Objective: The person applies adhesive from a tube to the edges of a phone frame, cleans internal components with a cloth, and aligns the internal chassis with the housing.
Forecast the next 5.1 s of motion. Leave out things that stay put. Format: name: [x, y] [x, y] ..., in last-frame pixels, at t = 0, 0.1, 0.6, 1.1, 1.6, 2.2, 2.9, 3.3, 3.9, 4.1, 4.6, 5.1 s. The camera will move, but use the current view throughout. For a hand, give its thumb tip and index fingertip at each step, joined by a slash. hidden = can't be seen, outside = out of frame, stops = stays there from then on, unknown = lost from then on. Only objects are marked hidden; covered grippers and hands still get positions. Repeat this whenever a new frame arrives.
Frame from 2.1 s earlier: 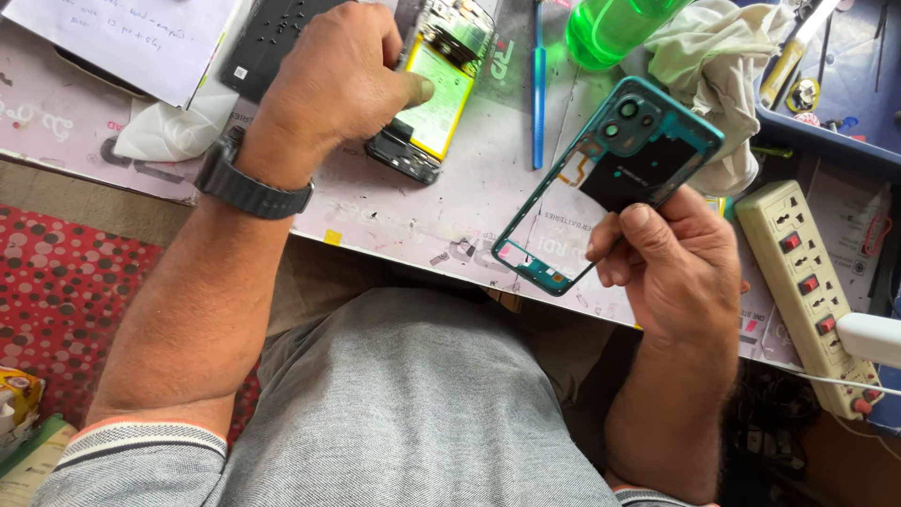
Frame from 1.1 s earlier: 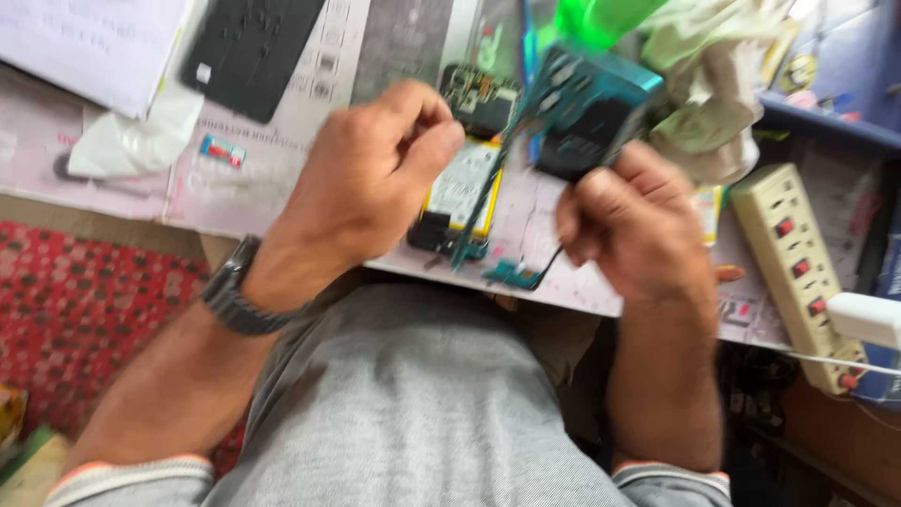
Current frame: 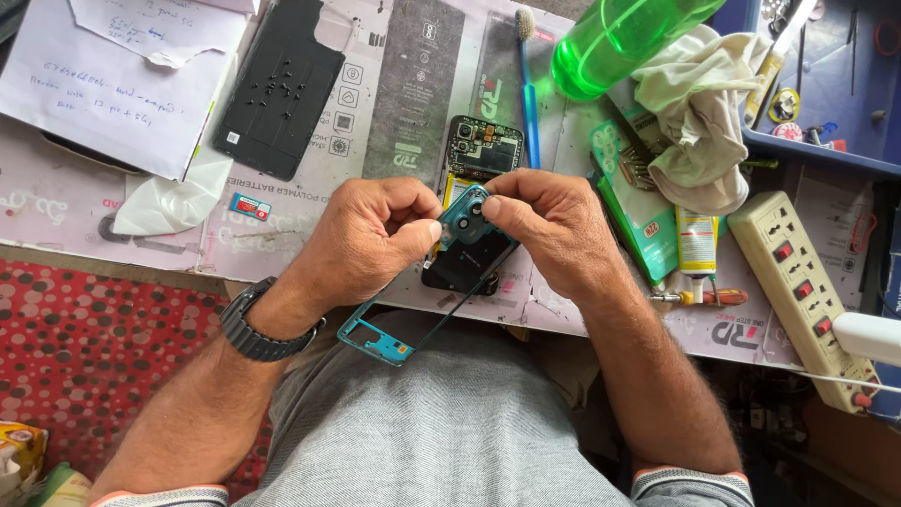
teal phone housing frame: [429, 275] [429, 273] [430, 271] [416, 277] [402, 274] [396, 272] [398, 265] [381, 262] [415, 280] [420, 290] [421, 301] [426, 302]
off-white cloth: [700, 113] [700, 113] [700, 113] [700, 113] [700, 113] [700, 113] [700, 113] [700, 113] [810, 289] [619, 308] [570, 257] [552, 267]
left hand: [435, 229]/[437, 236] [435, 226]/[437, 233] [432, 226]/[434, 232] [416, 219]/[459, 226] [408, 211]/[463, 238] [398, 202]/[455, 241] [397, 203]/[467, 231] [385, 200]/[455, 224] [416, 222]/[493, 237] [422, 231]/[496, 247] [442, 248]/[494, 248] [452, 259]/[494, 267]
right hand: [488, 204]/[477, 204] [483, 205]/[476, 202] [502, 185]/[477, 195] [507, 210]/[485, 187] [484, 199]/[474, 187] [482, 184]/[465, 184] [615, 264]/[605, 266] [764, 170]/[800, 155] [716, 218]/[733, 201] [601, 269]/[616, 248] [514, 275]/[516, 240] [520, 280]/[518, 241]

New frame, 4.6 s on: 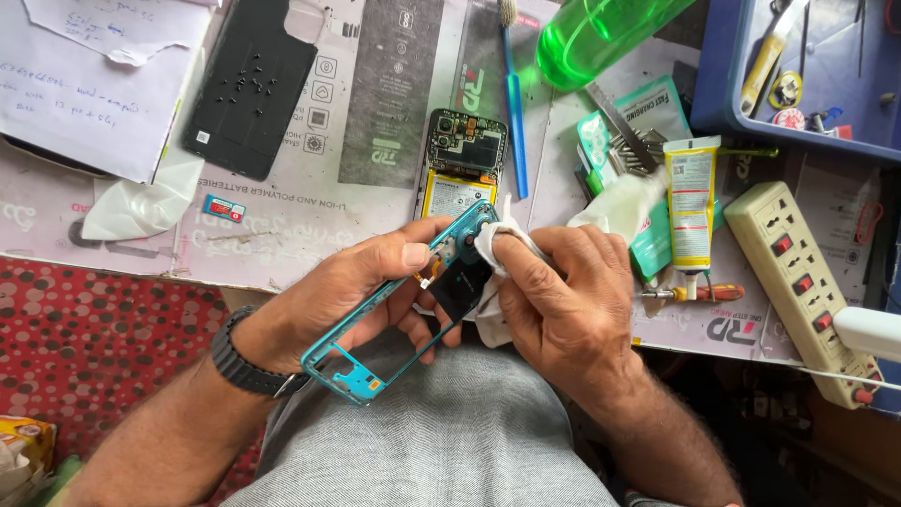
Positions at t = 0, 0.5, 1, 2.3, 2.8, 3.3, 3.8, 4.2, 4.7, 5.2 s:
teal phone housing frame: [401, 303] [408, 304] [412, 313] [425, 316] [420, 315] [417, 318] [421, 312] stops
off-white cloth: [556, 253] [539, 264] [532, 274] [529, 287] [561, 297] [545, 279] [547, 270] [581, 294] [547, 273] [541, 272]
left hand: [417, 249]/[480, 244] [430, 259]/[482, 264] [436, 268]/[480, 285] [455, 274]/[496, 282] [432, 258]/[492, 284] [443, 268]/[488, 293] [447, 262]/[492, 284] [438, 246]/[504, 277] [445, 254]/[500, 276] [450, 271]/[495, 290]
right hand: [500, 273]/[497, 237] [508, 277]/[501, 237] [522, 276]/[515, 239] [514, 296]/[511, 256] [566, 288]/[568, 256] [527, 290]/[522, 249] [524, 283]/[519, 239] [589, 279]/[590, 241] [523, 285]/[521, 244] [531, 279]/[526, 241]

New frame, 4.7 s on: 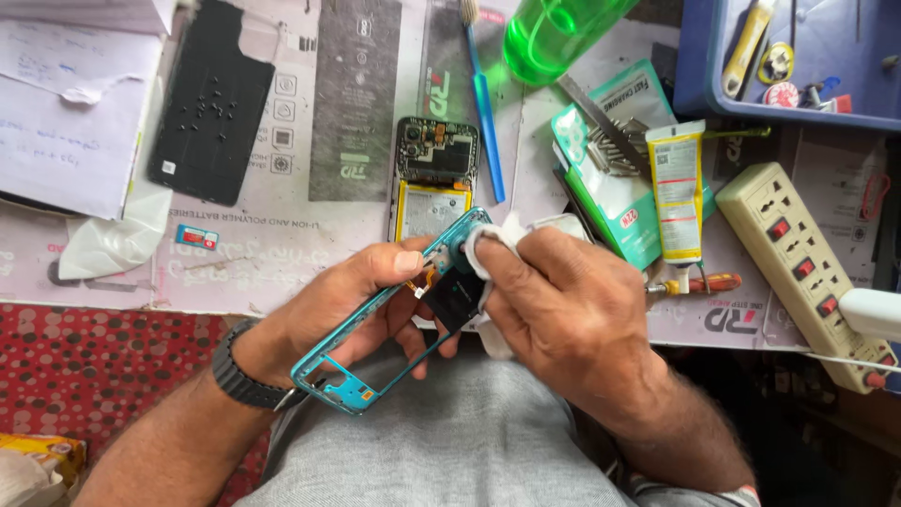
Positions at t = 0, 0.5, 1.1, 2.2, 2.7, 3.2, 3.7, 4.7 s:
teal phone housing frame: [396, 310] [402, 314] [401, 307] [411, 209] [429, 174] [439, 170] [442, 178] [432, 209]
off-white cloth: [524, 268] [520, 266] [696, 148] [681, 117] stops
left hand: [413, 256]/[477, 274] [420, 273]/[474, 288] [389, 252]/[476, 262] [350, 198]/[414, 162] [383, 181]/[395, 155] [401, 161]/[379, 126] [426, 206]/[381, 160] [463, 241]/[386, 164]
right hand: [496, 282]/[486, 241] [504, 275]/[492, 237] [699, 114]/[724, 108] [434, 292]/[478, 208] [464, 221]/[482, 169] [457, 223]/[461, 204] [449, 247]/[454, 223] [444, 261]/[443, 240]

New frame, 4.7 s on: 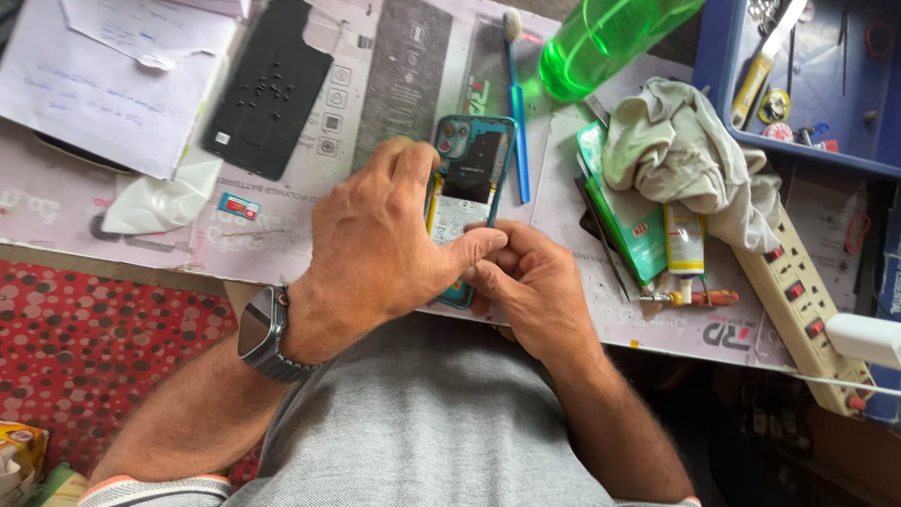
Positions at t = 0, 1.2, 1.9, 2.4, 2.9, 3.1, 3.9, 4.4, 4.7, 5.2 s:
teal phone housing frame: [463, 208] [422, 192] [416, 195] [424, 174] [413, 160] [410, 162] [413, 151] [422, 155] [425, 152] [414, 150]
phone chassis with yellow-edged battery: [458, 214] [419, 188] [414, 197] [417, 205] stops
blue toothbrush: [517, 106] [532, 118] [541, 123] stops
left hand: [493, 240]/[429, 162] [434, 225]/[430, 121] [430, 233]/[415, 133] [425, 202]/[415, 154] [418, 186]/[414, 157] [420, 179]/[413, 150] [423, 168]/[412, 139] [437, 180]/[416, 140] [438, 178]/[419, 140] [430, 166]/[423, 129]
right hand: [468, 259]/[466, 240] [534, 186]/[555, 155] [489, 206]/[499, 150] [499, 205]/[527, 149] [463, 235]/[460, 187] [459, 239]/[453, 185] [452, 237]/[448, 168] [439, 244]/[446, 185] [438, 233]/[447, 164] [475, 137]/[480, 94]

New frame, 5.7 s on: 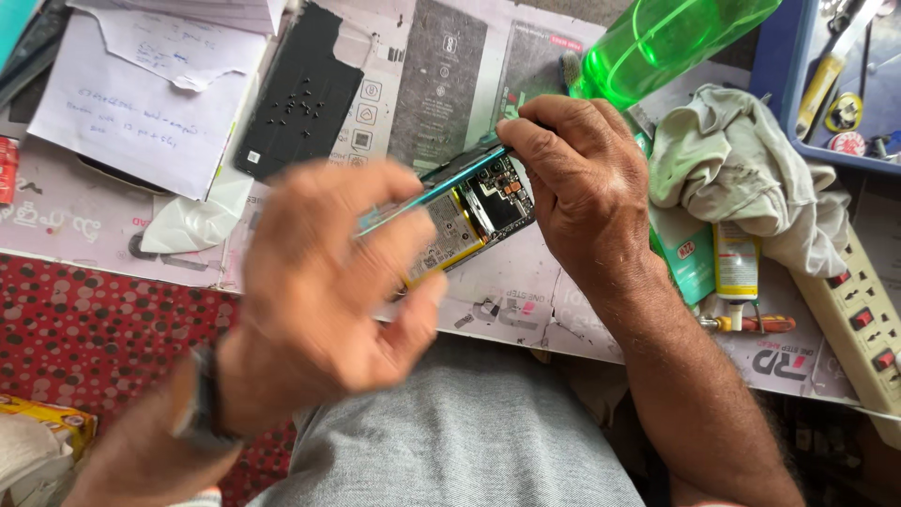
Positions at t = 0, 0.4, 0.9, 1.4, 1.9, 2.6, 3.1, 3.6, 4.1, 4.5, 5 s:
teal phone housing frame: [429, 190] [428, 172] [427, 154] [418, 158] [412, 149] [402, 153] [395, 145] [401, 159] stops
left hand: [453, 273]/[431, 213] [424, 190]/[431, 169] [418, 215]/[430, 183] [446, 190]/[445, 168] [421, 195]/[448, 165] [425, 183]/[437, 154] [417, 178]/[419, 180] [430, 191]/[438, 186] stops
right hand: [513, 143]/[507, 125] [509, 142]/[501, 124] [518, 129]/[506, 115] [509, 129]/[500, 115] [499, 120]/[490, 105] [487, 138]/[488, 106] [552, 194]/[571, 153] [677, 374]/[742, 341] [725, 452]/[803, 420] [727, 477]/[802, 433] [515, 274]/[535, 220]

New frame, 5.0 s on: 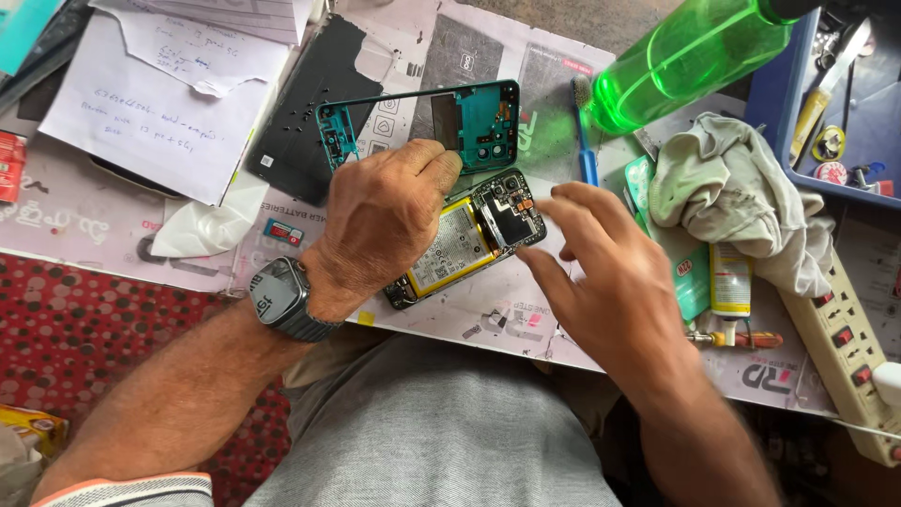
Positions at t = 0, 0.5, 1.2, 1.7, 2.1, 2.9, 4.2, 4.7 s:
teal phone housing frame: [420, 137] [416, 130] [421, 138] [441, 148] [427, 155] [441, 157] [406, 140] [417, 147]
left hand: [440, 172]/[451, 164] [439, 174]/[444, 159] [438, 183]/[449, 158] [434, 182]/[439, 128] [406, 151]/[423, 124] [412, 170]/[435, 127] [348, 123]/[365, 120] [352, 131]/[368, 123]
right hand: [519, 255]/[541, 204] [530, 185]/[531, 130] [515, 111]/[512, 101] [523, 112]/[521, 95] [521, 189]/[546, 142] [490, 266]/[473, 224] [487, 243]/[496, 219] [471, 288]/[480, 242]

